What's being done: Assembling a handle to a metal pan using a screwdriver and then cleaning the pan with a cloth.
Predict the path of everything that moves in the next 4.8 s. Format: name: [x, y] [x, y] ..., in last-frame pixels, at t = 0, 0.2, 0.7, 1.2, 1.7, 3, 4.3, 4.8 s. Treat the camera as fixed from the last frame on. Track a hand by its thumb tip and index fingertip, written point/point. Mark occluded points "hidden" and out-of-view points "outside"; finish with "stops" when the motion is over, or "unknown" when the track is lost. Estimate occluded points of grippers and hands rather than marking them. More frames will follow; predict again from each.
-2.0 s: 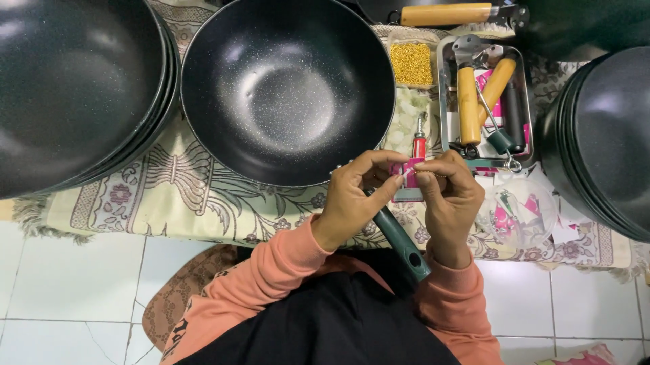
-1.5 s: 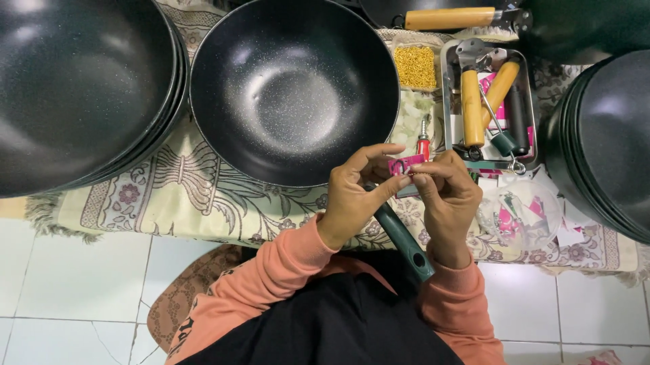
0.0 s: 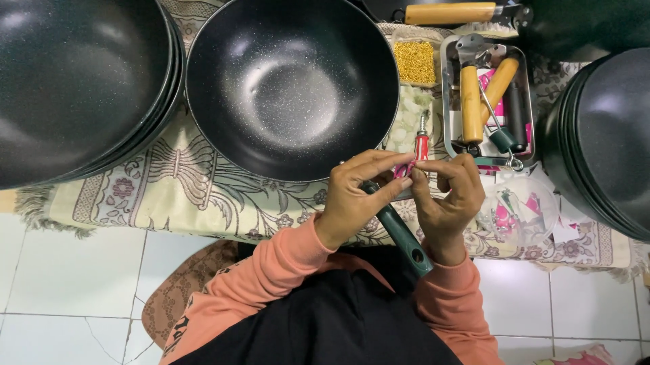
pink paper tag: [404, 169] [404, 170] [404, 182] [401, 172] [395, 156] hidden hidden [386, 240]
left hand: [411, 180]/[410, 151] [413, 181]/[412, 152] [405, 169]/[410, 150] [403, 158]/[405, 139] [383, 139]/[387, 127] [418, 175]/[420, 149] [409, 203]/[409, 193] [397, 231]/[398, 218]
right hand: [414, 167]/[421, 161] [412, 166]/[420, 161] [416, 167]/[421, 161] [417, 169]/[419, 158] [418, 166]/[419, 159] [421, 166]/[413, 166] [416, 198]/[416, 202] [390, 229]/[396, 234]

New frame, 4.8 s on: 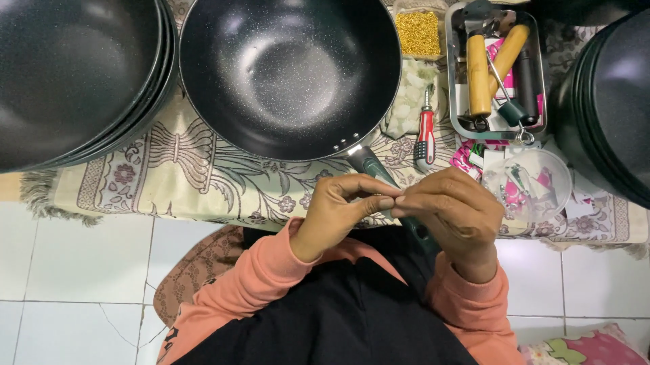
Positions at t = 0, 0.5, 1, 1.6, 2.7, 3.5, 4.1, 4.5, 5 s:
pink paper tag: [387, 213] [384, 223] [370, 233] hidden [445, 206] [453, 208] [444, 206] [440, 205] [440, 210]
small gold ball chain: hidden hidden [392, 222] [431, 204] [463, 187] hidden hidden hidden hidden
left hand: [399, 203]/[400, 190] [397, 208]/[397, 193] [388, 226]/[389, 212] [430, 211]/[429, 197] [446, 193]/[441, 179] [460, 193]/[464, 170] [451, 189]/[462, 163] [450, 188]/[460, 171] [451, 193]/[460, 173]
right hand: [391, 200]/[397, 205] [389, 212]/[392, 207] [407, 211]/[398, 177] [448, 172]/[444, 142] [488, 186]/[481, 177] [476, 186]/[482, 172] [467, 189]/[489, 175] [463, 187]/[475, 178] [464, 189]/[478, 181]

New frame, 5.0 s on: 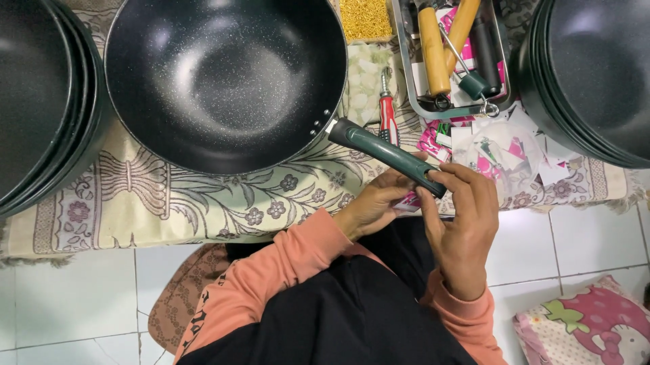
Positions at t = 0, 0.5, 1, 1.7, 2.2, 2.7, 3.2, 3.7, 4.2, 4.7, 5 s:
left hand: [416, 183]/[424, 160] [417, 181]/[426, 151] [415, 181]/[417, 162] [414, 184]/[423, 158] [415, 182]/[426, 153] [415, 187]/[423, 156] [414, 181]/[423, 153] [414, 185]/[415, 162] [415, 192]/[405, 170] [408, 198]/[394, 186] [409, 198]/[406, 189]
right hand: [421, 182]/[433, 173] [419, 180]/[432, 176] [417, 181]/[430, 181] [418, 182]/[433, 176] [419, 181]/[438, 176] [418, 179]/[432, 174] [417, 181]/[431, 179] [415, 182]/[428, 180] [413, 187]/[425, 185] stops

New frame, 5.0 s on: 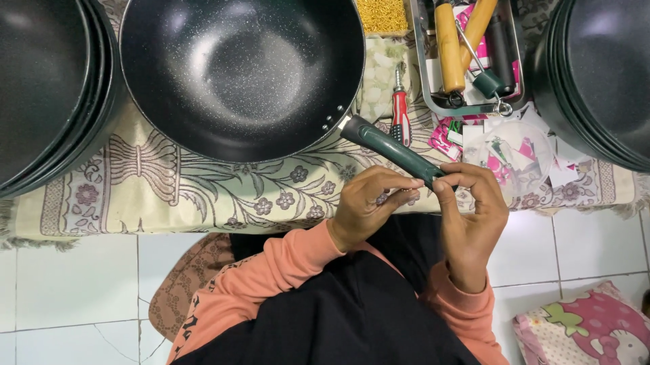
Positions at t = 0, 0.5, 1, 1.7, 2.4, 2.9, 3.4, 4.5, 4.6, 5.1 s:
small gold ball chain: [427, 182] [437, 177] [436, 180] [437, 180] [438, 179] [439, 179] hidden [434, 177] stops
left hand: [423, 191]/[421, 182] [428, 183]/[433, 172] [439, 183]/[448, 138] [440, 190]/[455, 137] [436, 183]/[438, 152] [434, 177]/[439, 164] [436, 177]/[440, 164] [429, 179]/[429, 154] stops
right hand: [435, 176]/[441, 181] [439, 174]/[445, 180] [434, 177]/[438, 170] [440, 175]/[437, 183] [432, 178]/[453, 185] [439, 171]/[452, 192] [438, 171]/[451, 193] [439, 175]/[444, 176] stops

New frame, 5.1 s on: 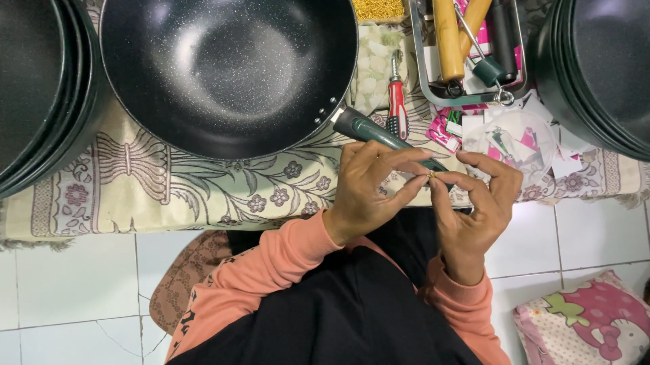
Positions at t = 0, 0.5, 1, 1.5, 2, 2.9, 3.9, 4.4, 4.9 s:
small gold ball chain: [431, 173] [430, 174] [428, 175] [426, 177] [426, 178] [432, 177] [428, 177] [10, 322] [10, 322]
left hand: [426, 175]/[428, 151] [426, 174]/[429, 150] [421, 171]/[428, 158] [420, 170]/[432, 153] [421, 174]/[430, 151] [426, 176]/[430, 153] [424, 179]/[420, 153] [417, 188]/[417, 169] [338, 191]/[322, 172]
right hand: [432, 173]/[439, 175] [431, 173]/[437, 175] [431, 173]/[438, 179] [431, 176]/[438, 179] [429, 177]/[436, 180] [439, 176]/[439, 177] [426, 178]/[433, 175] [450, 178]/[442, 167] [375, 230]/[365, 203]

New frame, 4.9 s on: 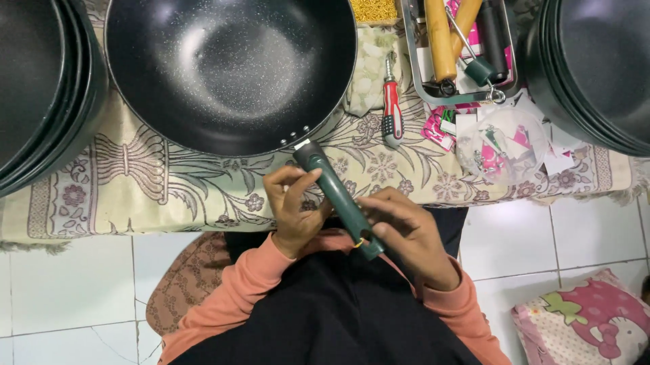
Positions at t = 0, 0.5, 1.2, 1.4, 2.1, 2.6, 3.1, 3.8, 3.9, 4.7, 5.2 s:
black speckled wok with green handle: [231, 49] [242, 56] [268, 90] [267, 92] [282, 88] [289, 82] [299, 77] [312, 64] [318, 62] [326, 56] [330, 56]
pale green cloth: [373, 67] [373, 67] [373, 67] [380, 36] [440, 3] [259, 95] [176, 110] outside outside [236, 106] [355, 101]
left hand: [335, 189]/[320, 171] [235, 225]/[228, 204] [150, 240]/[150, 209] [193, 187]/[150, 156] [203, 179]/[156, 146] [184, 170]/[154, 136] [186, 154]/[158, 119] [181, 113]/[153, 58] [181, 105]/[166, 45] [191, 103]/[172, 57] [194, 105]/[171, 54]
right hand: [372, 226]/[362, 201] [369, 130]/[374, 111] [372, 112]/[378, 86] [361, 96]/[359, 74] [465, 46]/[477, 18] [310, 130]/[299, 83] [251, 138]/[223, 99] outside outside [263, 147]/[268, 100] [362, 134]/[373, 97]

